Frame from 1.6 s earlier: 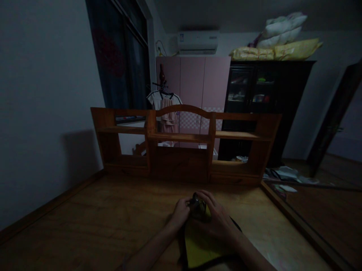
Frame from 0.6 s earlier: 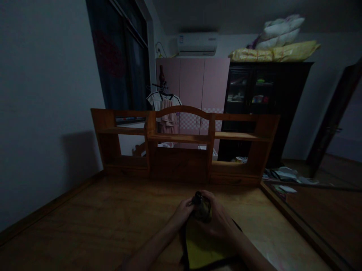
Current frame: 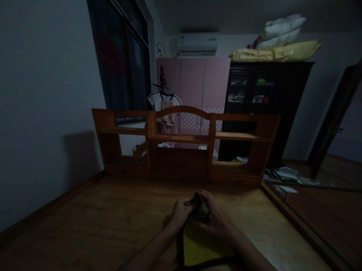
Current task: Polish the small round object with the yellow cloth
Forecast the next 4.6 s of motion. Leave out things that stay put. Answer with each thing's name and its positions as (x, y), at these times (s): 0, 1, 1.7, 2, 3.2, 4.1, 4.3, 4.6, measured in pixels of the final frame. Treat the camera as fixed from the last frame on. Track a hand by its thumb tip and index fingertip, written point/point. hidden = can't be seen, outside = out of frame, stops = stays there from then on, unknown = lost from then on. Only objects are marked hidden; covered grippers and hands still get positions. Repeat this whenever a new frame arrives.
yellow cloth with black trim: (200, 239) (200, 239) (200, 240) (200, 240) (208, 242) (199, 235) stops

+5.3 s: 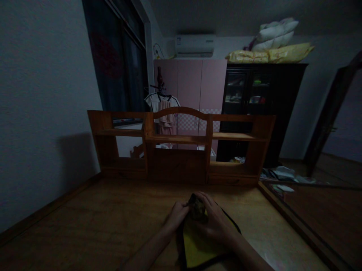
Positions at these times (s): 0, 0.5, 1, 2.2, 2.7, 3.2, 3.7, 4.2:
left hand: (194, 206)/(196, 210) (195, 202)/(197, 207) (194, 206)/(199, 207) (193, 197)/(196, 201) (194, 199)/(198, 197) (195, 199)/(198, 199) (194, 199)/(198, 201) (194, 200)/(198, 202)

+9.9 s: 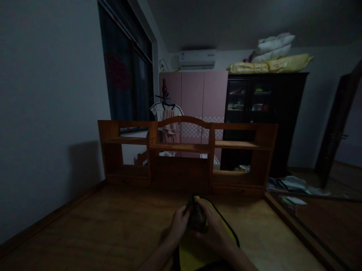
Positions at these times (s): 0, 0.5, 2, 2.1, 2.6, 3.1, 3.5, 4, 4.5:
left hand: (193, 206)/(196, 207) (199, 217)/(202, 208) unknown

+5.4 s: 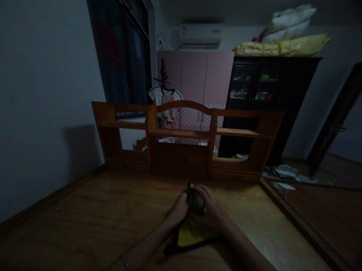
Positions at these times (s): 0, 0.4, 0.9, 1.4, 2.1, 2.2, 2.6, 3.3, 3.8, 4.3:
left hand: (195, 197)/(197, 195) (196, 203)/(198, 190) (200, 197)/(200, 192) (197, 204)/(198, 191) (197, 205)/(197, 190) (197, 205)/(197, 189) (196, 203)/(197, 191) (195, 197)/(196, 194) stops

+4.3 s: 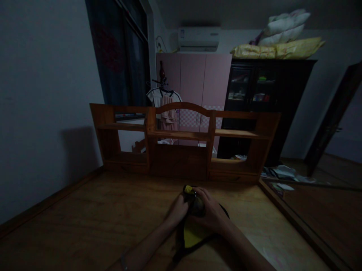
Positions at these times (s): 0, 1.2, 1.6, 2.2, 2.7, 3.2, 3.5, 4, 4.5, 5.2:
yellow cloth with black trim: (193, 227) (193, 228) (195, 227) (194, 226) (194, 227) (197, 227) (190, 223) stops
right hand: (194, 217)/(194, 189) (194, 219)/(193, 190) (195, 217)/(193, 191) (195, 217)/(193, 190) (194, 217)/(194, 190) (194, 214)/(197, 187) (195, 215)/(196, 187) (197, 212)/(196, 186) (199, 213)/(198, 185) (198, 209)/(197, 186)

